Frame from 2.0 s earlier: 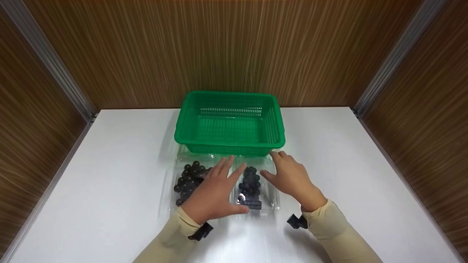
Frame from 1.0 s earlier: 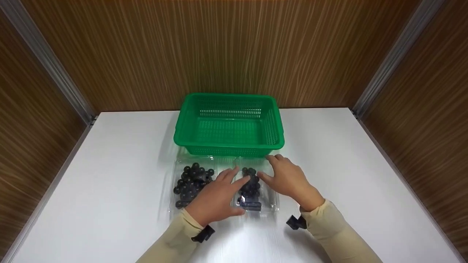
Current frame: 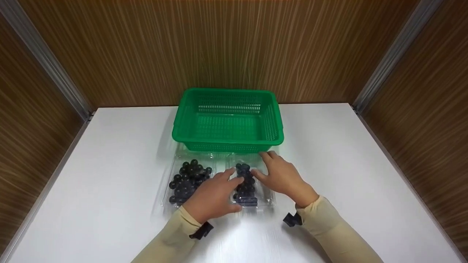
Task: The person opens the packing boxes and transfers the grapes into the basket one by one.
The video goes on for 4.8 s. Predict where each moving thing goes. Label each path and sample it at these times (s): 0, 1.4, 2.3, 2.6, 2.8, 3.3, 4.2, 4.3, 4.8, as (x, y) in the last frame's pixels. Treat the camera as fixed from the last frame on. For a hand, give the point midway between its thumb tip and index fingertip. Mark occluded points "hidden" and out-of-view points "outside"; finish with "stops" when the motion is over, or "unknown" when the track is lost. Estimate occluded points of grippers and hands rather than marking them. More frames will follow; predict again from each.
clear plastic clamshell box with a small bunch of dark grapes: (251, 182) (248, 184) (243, 184) stops
left hand: (247, 191) (242, 195) (238, 197) (237, 197) (235, 198) (236, 199) (239, 197) stops

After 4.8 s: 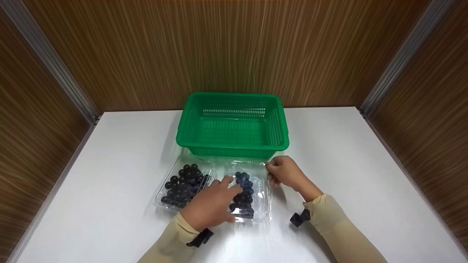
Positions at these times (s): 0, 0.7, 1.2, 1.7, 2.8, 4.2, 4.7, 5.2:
left hand: (243, 203) (241, 201) (240, 198) (241, 200) (238, 201) (238, 199) (238, 198) (237, 194)
right hand: (271, 168) (266, 174) (269, 171) (264, 170) (261, 162) stops

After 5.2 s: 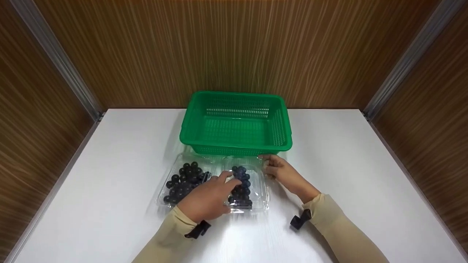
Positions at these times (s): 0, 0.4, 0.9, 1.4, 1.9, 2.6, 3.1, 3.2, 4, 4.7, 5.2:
right hand: (265, 162) (268, 162) (264, 163) (267, 167) (265, 164) (263, 160) (264, 160) (264, 160) (268, 162) (266, 179) (265, 186)

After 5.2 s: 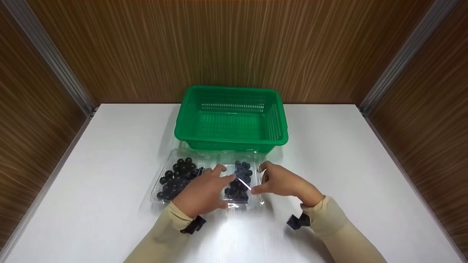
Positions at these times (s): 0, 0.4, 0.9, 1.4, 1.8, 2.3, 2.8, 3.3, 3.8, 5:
right hand: (260, 182) (258, 181) (256, 177) (256, 192) (261, 195) (260, 193) stops

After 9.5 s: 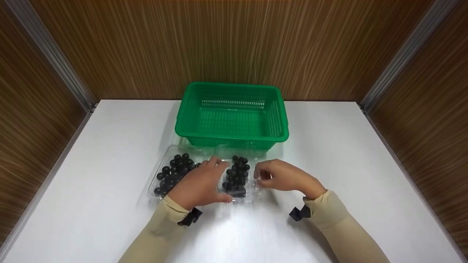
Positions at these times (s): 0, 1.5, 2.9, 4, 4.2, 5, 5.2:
left hand: (236, 180) (263, 178) (261, 177) (235, 167) (227, 164) (193, 160) (189, 162)

